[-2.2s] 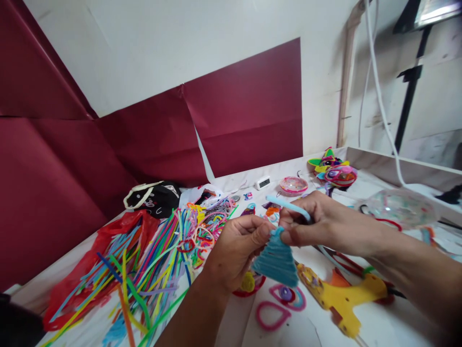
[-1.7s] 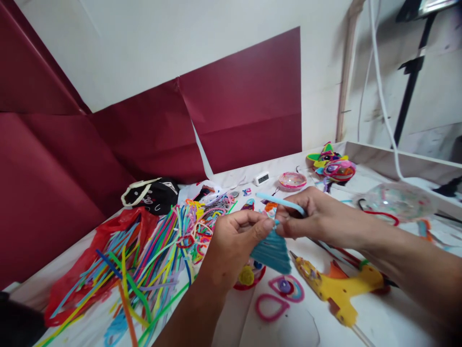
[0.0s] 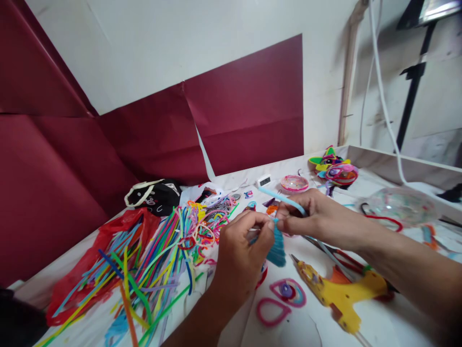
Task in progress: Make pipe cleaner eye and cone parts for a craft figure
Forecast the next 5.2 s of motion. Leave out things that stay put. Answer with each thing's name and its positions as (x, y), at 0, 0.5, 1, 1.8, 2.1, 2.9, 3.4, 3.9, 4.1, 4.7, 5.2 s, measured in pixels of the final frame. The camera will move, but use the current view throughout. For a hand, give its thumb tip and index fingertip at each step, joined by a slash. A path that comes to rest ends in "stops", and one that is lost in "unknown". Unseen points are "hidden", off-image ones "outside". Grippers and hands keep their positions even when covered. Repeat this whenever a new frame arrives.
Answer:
blue pipe cleaner triangle: (276, 246) (276, 231) (266, 211) (249, 196) (231, 191) (232, 205) (250, 208) (251, 213) stops
long light blue pipe cleaner: (304, 212) (311, 202) (315, 191) (317, 189) (333, 182) (346, 173) (334, 173) (324, 176) (322, 174) (388, 144) (303, 191)
left hand: (273, 222)/(275, 232) (275, 219)/(276, 222) (269, 211)/(265, 215) (247, 202)/(246, 201) (230, 195)/(224, 198) (229, 213)/(225, 208) (244, 206)/(244, 207) (240, 210)/(238, 208) (230, 208)/(230, 206) (327, 210)/(328, 187) (294, 206)/(297, 211)
right hand: (279, 227)/(294, 232) (285, 218)/(294, 223) (281, 196)/(288, 207) (282, 194)/(281, 200) (294, 187)/(292, 191) (305, 176)/(305, 183) (296, 180)/(295, 183) (291, 183)/(289, 183) (291, 176)/(292, 184) (378, 98)/(343, 150) (370, 229)/(351, 212)

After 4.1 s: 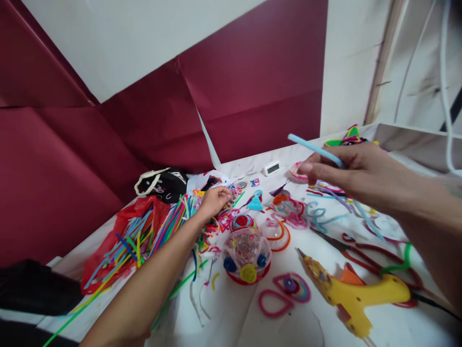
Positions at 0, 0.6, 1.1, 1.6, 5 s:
long light blue pipe cleaner: (342, 166) hidden (314, 190) (266, 223) hidden
clear ball figure with blue eyes and yellow nose: (246, 254) (246, 254) (246, 254) (246, 254) (213, 227)
yellow hot glue gun: (354, 296) (354, 296) (354, 296) (350, 291) (353, 252)
left hand: (234, 198)/(233, 196) (346, 218)/(351, 185) (302, 209)/(305, 215) (236, 253)/(239, 254) (220, 239)/(197, 209)

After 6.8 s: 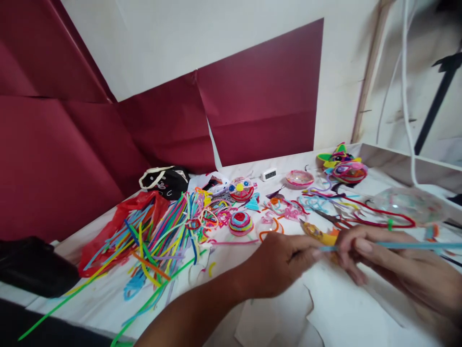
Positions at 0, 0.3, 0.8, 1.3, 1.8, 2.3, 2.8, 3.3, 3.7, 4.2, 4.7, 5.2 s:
blue pipe cleaner triangle: (252, 203) (252, 203) (252, 203) (252, 203) (252, 203) (250, 205) (255, 205) (277, 200) (314, 255) (318, 270) stops
long light blue pipe cleaner: (383, 246) (312, 182) (289, 173) (284, 173) (247, 158) (223, 146) (204, 153) (245, 162) (294, 203) (298, 232) (302, 242) (301, 247)
left hand: (321, 254)/(328, 262) (273, 201)/(278, 191) (270, 184)/(278, 173) (265, 180)/(270, 177) (236, 173)/(242, 170) (209, 167)/(218, 164) (199, 168)/(209, 168) (230, 178)/(238, 175) (279, 207)/(284, 207) (279, 239)/(283, 236) (281, 243)/(287, 242) (286, 251)/(288, 250)
right hand: (352, 243)/(344, 259) (346, 179)/(337, 179) (315, 189)/(314, 193) (308, 194)/(316, 203) (289, 189)/(289, 202) (248, 202)/(249, 198) (244, 196)/(245, 193) (276, 193)/(281, 196) (317, 252)/(308, 238) (321, 267)/(315, 251) (336, 255)/(333, 258) (335, 266)/(340, 272)

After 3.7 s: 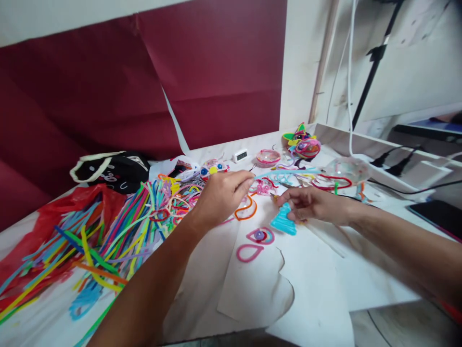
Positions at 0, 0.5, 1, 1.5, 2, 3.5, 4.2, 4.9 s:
blue pipe cleaner triangle: (284, 222) (286, 235) stops
long light blue pipe cleaner: (266, 175) (270, 204) (273, 212) (273, 217) (279, 210) (264, 263) (268, 261) (269, 260)
left hand: (252, 181)/(257, 181) (253, 213)/(257, 211) (255, 217)/(260, 216) (260, 224)/(262, 223) (264, 217)/(267, 220) (274, 231)/(276, 241) (274, 229)/(277, 223) (272, 229)/(277, 231)
right hand: (287, 218)/(278, 208) (289, 230)/(284, 219) (301, 217)/(299, 221) (300, 227)/(304, 231) (296, 226)/(300, 225) (291, 224)/(294, 227) (291, 222)/(290, 227) (290, 222)/(286, 227)

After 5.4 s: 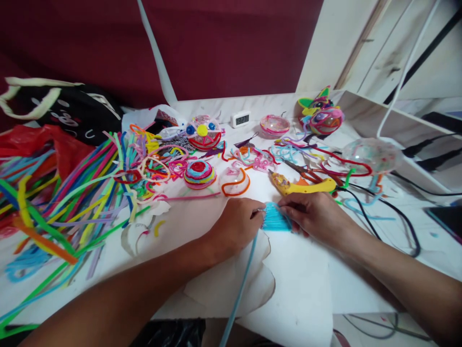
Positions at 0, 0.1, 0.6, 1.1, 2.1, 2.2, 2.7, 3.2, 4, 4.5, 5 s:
left hand: (263, 215)/(265, 224) (262, 215)/(265, 224) (261, 216)/(265, 220) (259, 217)/(260, 226) (265, 215)/(267, 198) stops
right hand: (283, 210)/(278, 214) (283, 209)/(278, 214) (284, 206)/(279, 209) (282, 205)/(277, 206) (280, 206)/(273, 208) (280, 206)/(273, 209) (279, 207)/(273, 210) (278, 208)/(273, 212) (276, 206)/(273, 211) (275, 208)/(271, 210) (278, 208)/(271, 203)

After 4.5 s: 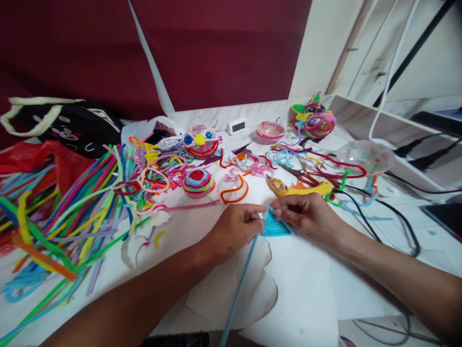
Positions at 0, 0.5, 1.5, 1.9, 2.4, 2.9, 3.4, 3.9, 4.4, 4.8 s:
long light blue pipe cleaner: (250, 253) (251, 251) (253, 254) (253, 259) (252, 264) (254, 271) (263, 268) stops
left hand: (266, 223)/(268, 207) (265, 220)/(266, 206) (262, 221)/(267, 210) (260, 226)/(269, 211) (262, 229)/(271, 217) (264, 232)/(268, 235) (275, 233)/(272, 233) (279, 240)/(277, 208) (280, 239)/(283, 219) (280, 239)/(282, 221)
right hand: (274, 213)/(271, 215) (277, 213)/(270, 209) (291, 223)/(287, 216) (294, 221)/(289, 214) (298, 217)/(293, 212) (297, 219)/(288, 214) (299, 222)/(288, 216) (298, 224)/(287, 216) (298, 223)/(291, 222) (304, 224)/(293, 226)

